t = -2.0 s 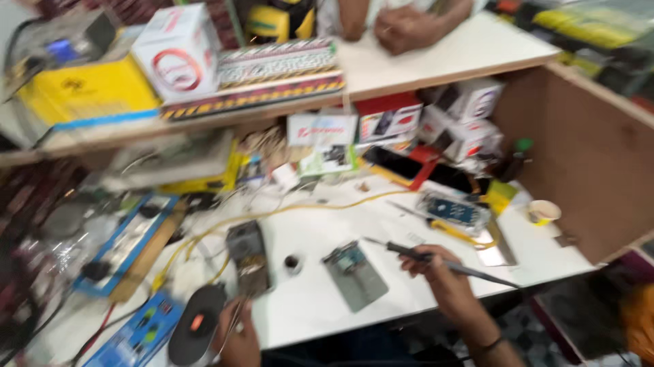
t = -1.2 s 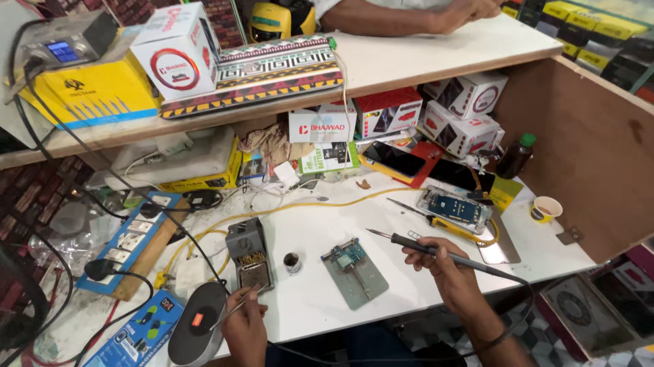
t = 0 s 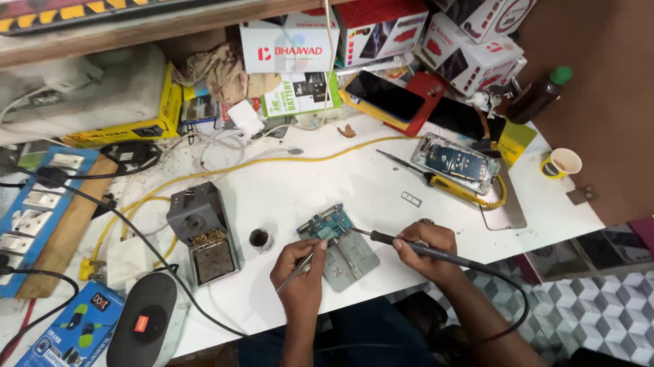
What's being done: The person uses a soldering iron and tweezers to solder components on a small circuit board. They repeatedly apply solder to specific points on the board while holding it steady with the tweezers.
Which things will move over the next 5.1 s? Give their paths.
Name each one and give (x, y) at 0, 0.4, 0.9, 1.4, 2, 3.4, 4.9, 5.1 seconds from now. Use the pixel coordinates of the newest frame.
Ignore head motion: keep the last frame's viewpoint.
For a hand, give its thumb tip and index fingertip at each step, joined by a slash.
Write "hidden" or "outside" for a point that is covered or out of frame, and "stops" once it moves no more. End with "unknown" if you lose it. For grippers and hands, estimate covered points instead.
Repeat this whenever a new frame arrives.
right hand: (395, 241)/(403, 241) (395, 232)/(400, 236) (392, 247)/(387, 233) (389, 239)/(386, 222) (389, 246)/(381, 233) (393, 256)/(379, 251) stops

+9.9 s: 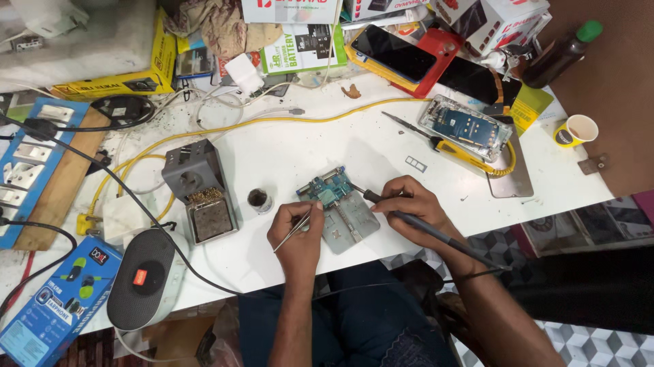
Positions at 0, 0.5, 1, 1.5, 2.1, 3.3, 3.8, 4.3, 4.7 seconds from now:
dark grey soldering iron: (419, 223) (419, 223) (419, 223) (418, 222) (418, 222) (417, 223) (418, 221) (443, 186) (436, 189)
right hand: (388, 218)/(376, 213) (385, 218)/(375, 213) (390, 218)/(375, 213) (389, 217)/(374, 212) (389, 219)/(376, 212) (386, 217)/(375, 212) (387, 215)/(375, 209) (416, 180)/(411, 170) (412, 184)/(406, 174)

